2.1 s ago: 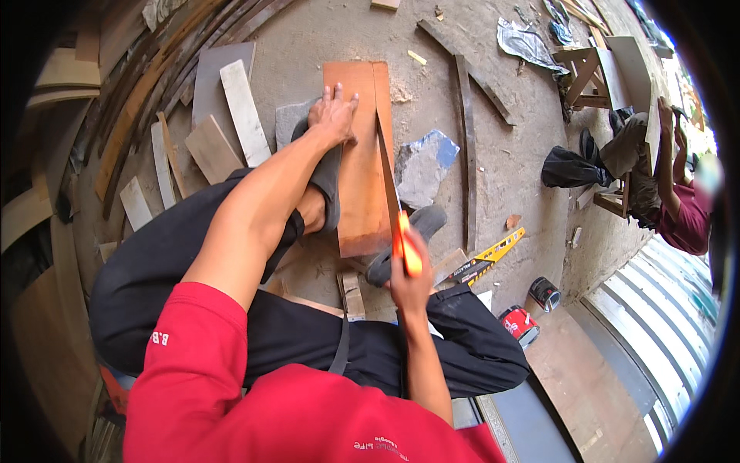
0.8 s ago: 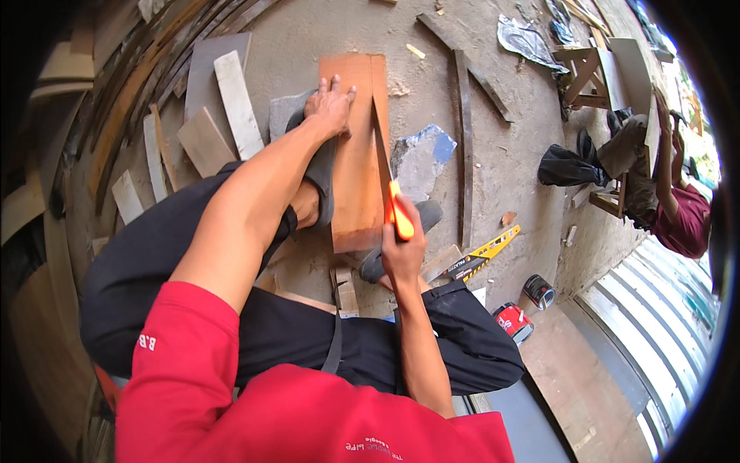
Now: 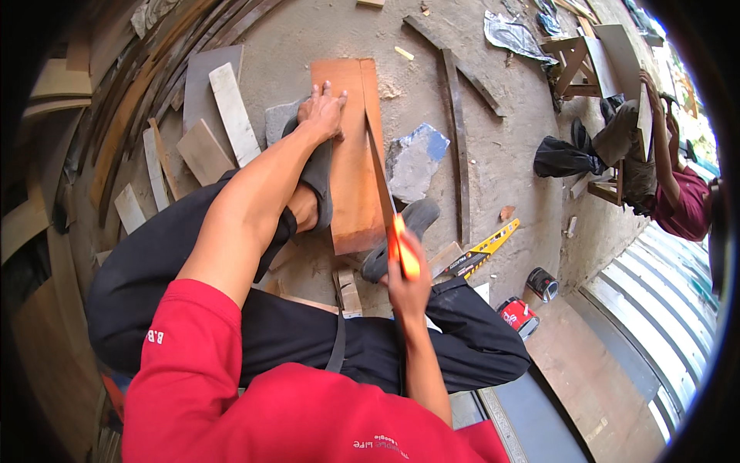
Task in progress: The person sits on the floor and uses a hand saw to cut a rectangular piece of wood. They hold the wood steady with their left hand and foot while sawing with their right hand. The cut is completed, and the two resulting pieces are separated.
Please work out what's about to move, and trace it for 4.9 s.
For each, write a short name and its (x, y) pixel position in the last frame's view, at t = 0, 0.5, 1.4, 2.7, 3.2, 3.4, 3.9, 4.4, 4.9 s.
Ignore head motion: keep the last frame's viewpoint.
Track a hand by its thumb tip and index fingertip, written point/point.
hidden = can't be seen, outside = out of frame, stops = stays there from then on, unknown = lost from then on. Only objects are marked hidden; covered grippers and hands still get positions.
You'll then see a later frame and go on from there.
hand saw with orange-yellow handle: (393, 220) (392, 230) (390, 227) (377, 242) (441, 261) (489, 293) (473, 300) (482, 297) (439, 250)
left hand: (337, 141)/(345, 92) (339, 141)/(346, 93) (335, 138)/(341, 91) (332, 135)/(337, 89) (347, 163)/(341, 126) (375, 180)/(379, 146) (384, 116)/(364, 79) (399, 168)/(396, 133) (367, 206)/(355, 153)
right hand: (397, 265)/(407, 241) (393, 259)/(401, 234) (387, 261)/(398, 236) (367, 287)/(381, 260) (439, 308)/(448, 288) (481, 339)/(488, 321) (468, 344)/(473, 331) (476, 339)/(480, 326) (442, 289)/(442, 282)

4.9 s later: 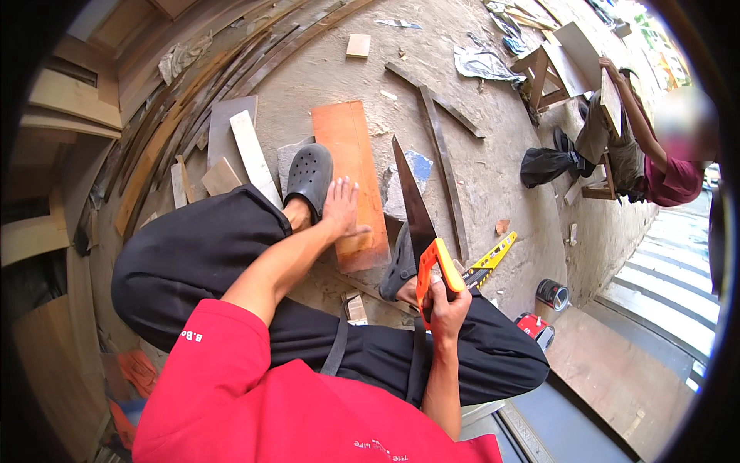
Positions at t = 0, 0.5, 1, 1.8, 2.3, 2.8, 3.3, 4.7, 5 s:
hand saw with orange-yellow handle: (427, 243) (425, 243) (422, 242) (458, 224) (463, 231) (455, 232) (443, 224) (377, 196) (375, 194)
concrete chunk with blue paint: (405, 183) (405, 183) (405, 183) (405, 183) (409, 177) (396, 183) (384, 168) stops
left hand: (369, 230)/(354, 184) (360, 253)/(365, 202) (352, 201)/(354, 175) (378, 179)/(376, 155) (420, 191)/(423, 153) (399, 191)/(400, 151) (379, 169)/(382, 132) (345, 170)/(349, 131) (351, 169)/(354, 131)
right hand: (434, 278)/(434, 274) (428, 280)/(431, 268) (426, 278)/(430, 265) (457, 252)/(455, 250) (463, 257)/(464, 253) (451, 260)/(458, 252) (446, 261)/(453, 252) (377, 224)/(389, 211) (375, 223)/(388, 205)

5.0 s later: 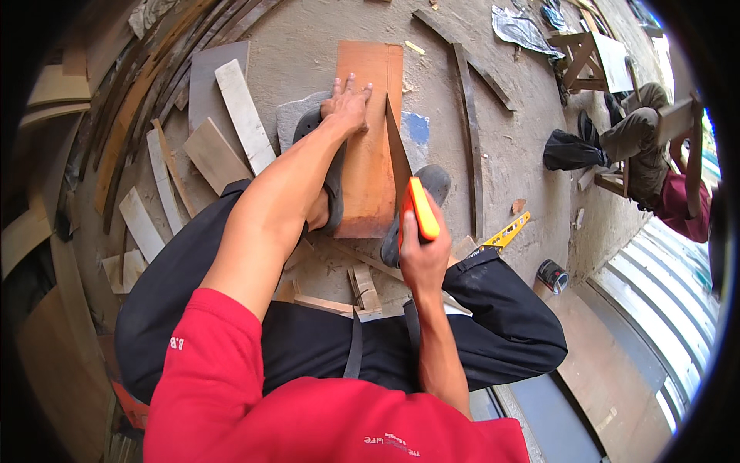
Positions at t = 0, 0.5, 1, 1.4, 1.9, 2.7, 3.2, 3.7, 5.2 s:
hand saw with orange-yellow handle: (407, 183) (400, 198) (405, 183) (407, 185) (402, 223) (406, 182) (397, 214) (401, 168) (397, 231)
right hand: (407, 221)/(421, 197) (402, 246)/(416, 216) (406, 219)/(416, 191) (406, 226)/(419, 196) (402, 247)/(414, 215) (401, 228)/(412, 197) (397, 253)/(407, 221) (397, 215)/(409, 185) (395, 250)/(405, 221)

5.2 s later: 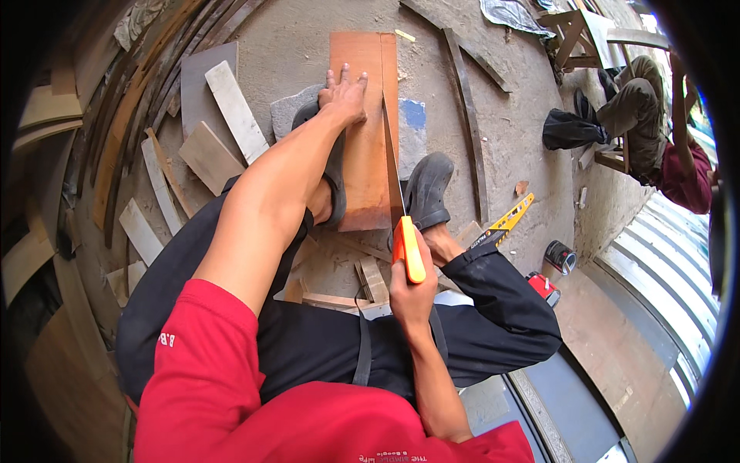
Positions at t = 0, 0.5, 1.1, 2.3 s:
hand saw with orange-yellow handle: (401, 218) (404, 169) (406, 167) (399, 208)
right hand: (401, 238)/(409, 207) (407, 214)/(416, 182) (404, 218)/(414, 187) (402, 231)/(414, 198)

